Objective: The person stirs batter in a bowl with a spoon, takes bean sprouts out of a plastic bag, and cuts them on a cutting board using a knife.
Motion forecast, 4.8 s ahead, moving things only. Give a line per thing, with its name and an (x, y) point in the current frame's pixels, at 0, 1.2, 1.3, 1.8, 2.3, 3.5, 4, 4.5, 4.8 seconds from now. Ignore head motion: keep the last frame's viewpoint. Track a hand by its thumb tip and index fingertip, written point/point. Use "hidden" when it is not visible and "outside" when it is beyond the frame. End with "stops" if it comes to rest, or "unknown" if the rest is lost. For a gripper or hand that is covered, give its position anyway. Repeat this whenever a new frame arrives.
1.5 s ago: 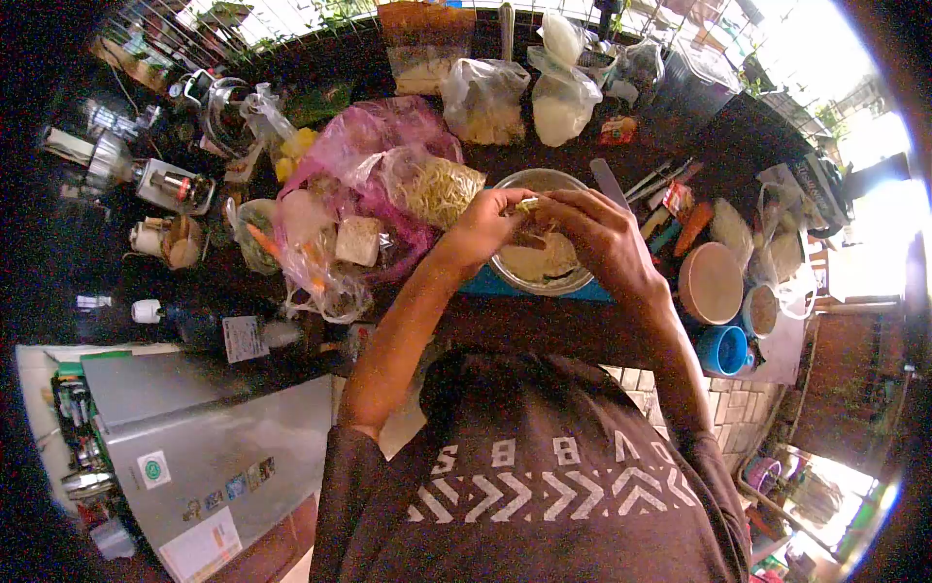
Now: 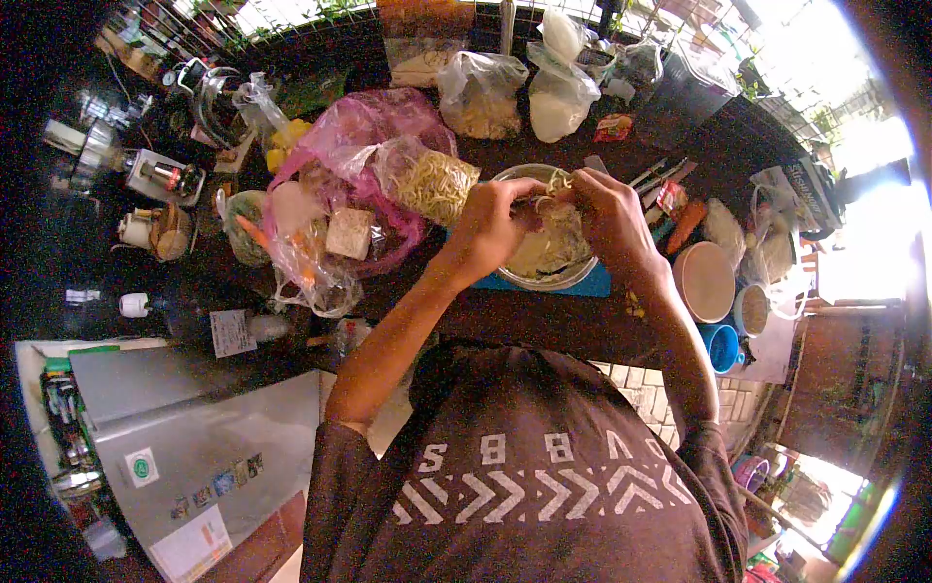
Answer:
handful of bean sprouts: (555, 191) (537, 219) (537, 220) (529, 213) (523, 217) (525, 225) (537, 223) (552, 234) (542, 234)
kitchen knife: (596, 165) (596, 165) (596, 165) (614, 199) (628, 197) (663, 168) (703, 170) (636, 236) (576, 238)
metal bowl of batter: (540, 230) (540, 230) (540, 230) (540, 230) (540, 230) (555, 206) (629, 146) stops
left hand: (538, 211)/(543, 190) (511, 181)/(543, 188) (516, 179)/(538, 197) (525, 183)/(538, 184) (513, 164)/(504, 200) (494, 173)/(505, 205) (535, 195)/(539, 218) (540, 227)/(544, 222) (537, 243)/(543, 217)
right hand: (575, 203)/(567, 187) (577, 210)/(567, 174) (596, 201)/(593, 178) (629, 248)/(633, 238) (637, 242)/(643, 224) (606, 217)/(614, 221) (658, 192)/(653, 197) (627, 278)/(628, 273) (584, 296)/(588, 277)

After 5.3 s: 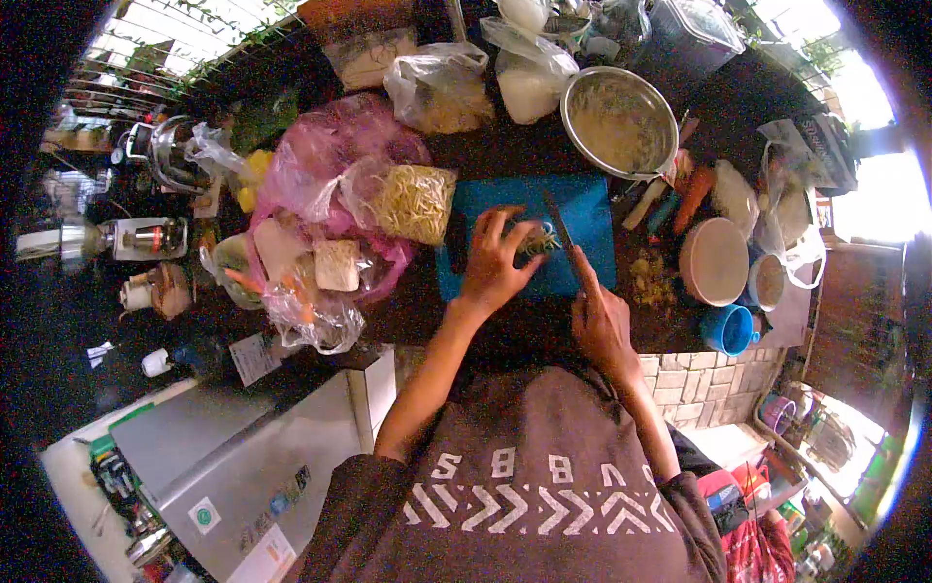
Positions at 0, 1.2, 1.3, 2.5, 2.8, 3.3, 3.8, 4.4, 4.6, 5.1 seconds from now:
kitchen knife: (561, 233) (555, 221) (549, 240) (560, 244) (559, 245) (551, 242) (546, 246) (543, 249) (547, 244) (539, 249)
left hand: (535, 249)/(533, 225) (541, 246)/(528, 232) (535, 247)/(526, 232) (534, 243)/(529, 228) (534, 244)/(519, 226) (519, 247)/(513, 227) (517, 245)/(515, 235) (519, 249)/(516, 237) stops
right hand: (585, 296)/(579, 248) (588, 290)/(580, 238) (583, 297)/(572, 247) (596, 306)/(583, 255) (589, 294)/(577, 248) (588, 298)/(577, 253) (585, 301)/(567, 256) (579, 304)/(561, 262) (586, 295)/(570, 253) (582, 308)/(566, 264)

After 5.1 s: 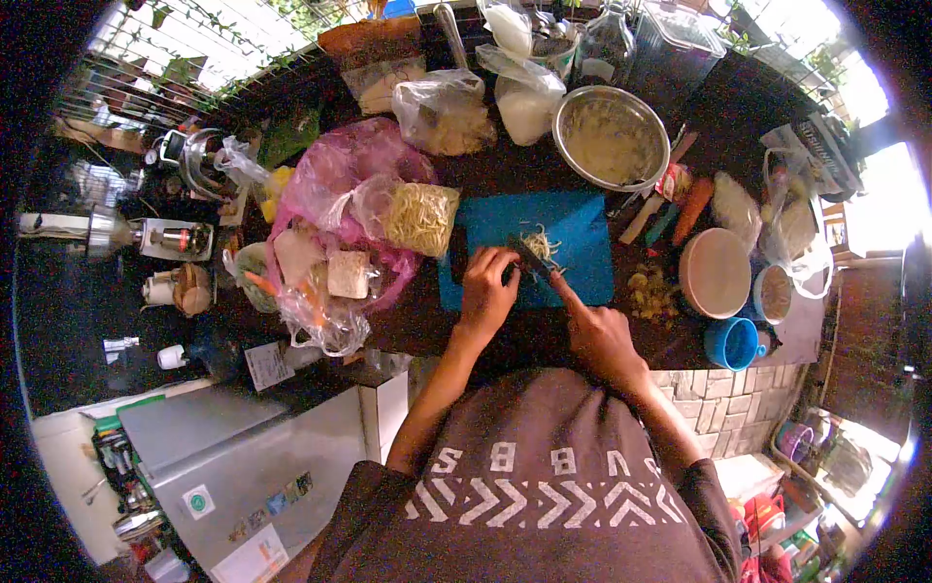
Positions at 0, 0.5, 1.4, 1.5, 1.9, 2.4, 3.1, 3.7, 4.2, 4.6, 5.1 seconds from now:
kitchen knife: (534, 261) (542, 266) (532, 268) (531, 265) (535, 271) (538, 266) (544, 275) (573, 245) (568, 252) (561, 253) (562, 261)
left hand: (516, 268)/(514, 255) (516, 273)/(511, 255) (512, 269)/(510, 259) (512, 270)/(511, 260) (515, 273)/(510, 267) (513, 272)/(508, 264) (512, 268)/(514, 261) (521, 261)/(514, 248) (546, 272)/(519, 223) (538, 257)/(520, 223) (531, 250)/(512, 213)
right hand: (578, 320)/(561, 275) (584, 323)/(562, 281) (574, 321)/(553, 280) (572, 318)/(553, 276) (574, 323)/(556, 283) (578, 323)/(559, 281) (575, 324)/(558, 283) (599, 296)/(588, 255) (596, 305)/(588, 264) stops

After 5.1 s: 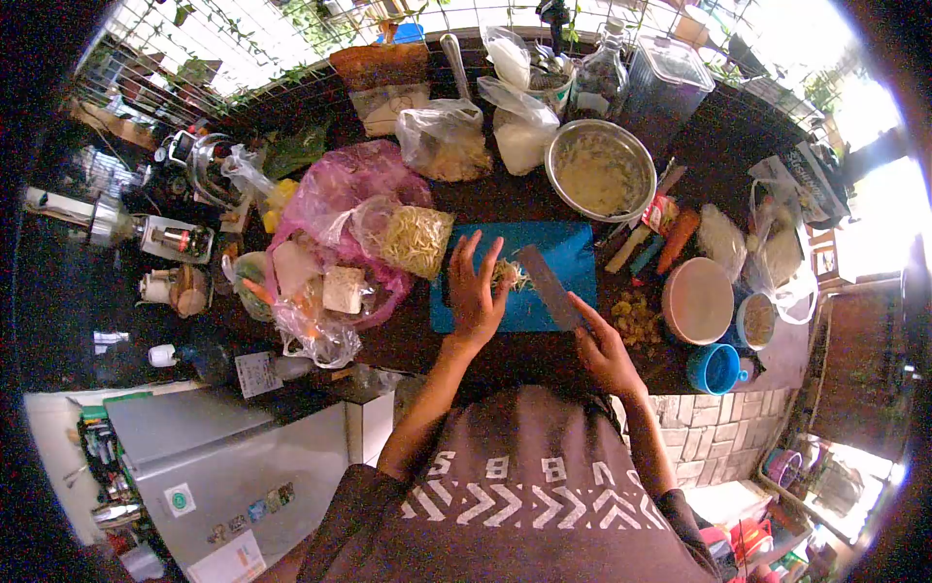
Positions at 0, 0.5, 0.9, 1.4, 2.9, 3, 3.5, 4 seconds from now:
kitchen knife: (548, 287) (545, 304) (562, 290) (540, 292) (621, 242) (622, 246) (569, 283) (526, 289)
left hand: (519, 276)/(502, 240) (538, 284)/(527, 243) (519, 276)/(507, 241) (541, 279)/(518, 245) (614, 157)/(611, 157) (612, 158)/(610, 155) (497, 265)/(491, 238) (505, 311)/(477, 273)
right hand: (577, 330)/(569, 292) (574, 337)/(564, 302) (585, 331)/(578, 298) (560, 331)/(554, 299) (622, 305)/(638, 256) (621, 312)/(639, 263) (595, 328)/(591, 292) (581, 320)/(559, 298)

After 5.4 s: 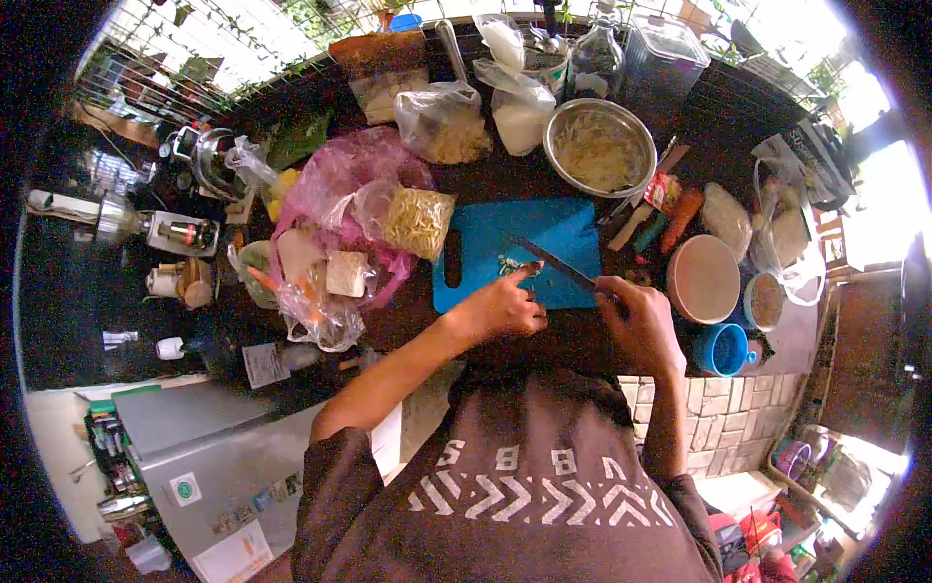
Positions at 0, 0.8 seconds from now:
kitchen knife: (561, 268) (572, 242)
left hand: (528, 314)/(528, 317) (495, 254)/(507, 232)

